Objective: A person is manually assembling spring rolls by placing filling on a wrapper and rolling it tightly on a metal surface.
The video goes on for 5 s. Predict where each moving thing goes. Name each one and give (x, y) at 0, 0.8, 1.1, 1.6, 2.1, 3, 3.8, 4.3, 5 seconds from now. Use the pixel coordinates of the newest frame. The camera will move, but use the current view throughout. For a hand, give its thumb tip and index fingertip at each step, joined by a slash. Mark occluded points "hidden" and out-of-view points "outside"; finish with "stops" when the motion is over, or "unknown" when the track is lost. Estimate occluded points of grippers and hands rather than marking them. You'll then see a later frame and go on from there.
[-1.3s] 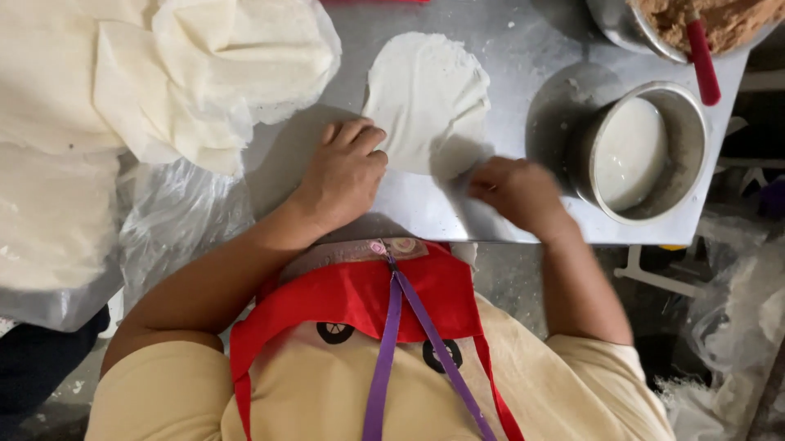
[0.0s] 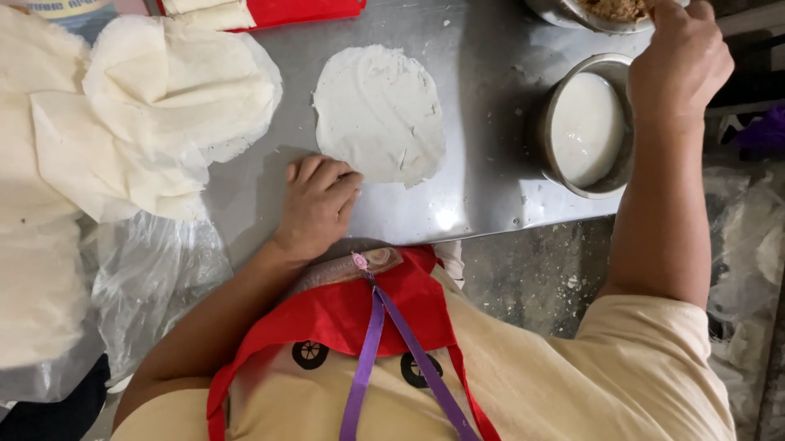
round white spring roll wrapper: (378, 115) (378, 115) (378, 115) (378, 115) (378, 115) (375, 104) (378, 109) (360, 116) (371, 114)
metal fork with red handle: hidden (437, 163) (405, 165) (433, 155) (591, 36) outside stops
left hand: (353, 186)/(359, 183) (355, 178)/(358, 174) (350, 177)/(352, 180) (345, 177)/(351, 178) (346, 165)/(353, 170) (348, 142)/(357, 137) (374, 146)/(380, 153) (320, 144)/(326, 143) (357, 148)/(371, 140)
right hand: (681, 52)/(658, 11) (469, 169)/(447, 156) (438, 173)/(420, 160) (463, 155)/(445, 145) (595, 59)/(584, 37) (406, 148)/(403, 148) (402, 157)/(405, 143) (371, 160)/(369, 143) (526, 164)/(559, 162)

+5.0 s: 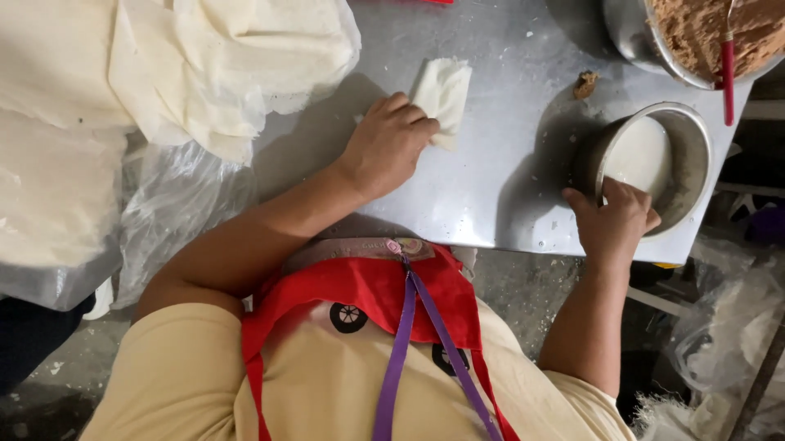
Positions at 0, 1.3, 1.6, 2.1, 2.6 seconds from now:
round white spring roll wrapper: (439, 105) (439, 105) (445, 95) (451, 96) (446, 88)
left hand: (419, 135)/(434, 131) (424, 119)/(425, 116) (438, 108)/(436, 111) (426, 98)/(434, 95) (422, 64)/(427, 77)
right hand: (570, 193)/(606, 199) (443, 133)/(447, 122) (444, 123)/(449, 113) (441, 108)/(452, 98) (467, 82)/(464, 88)

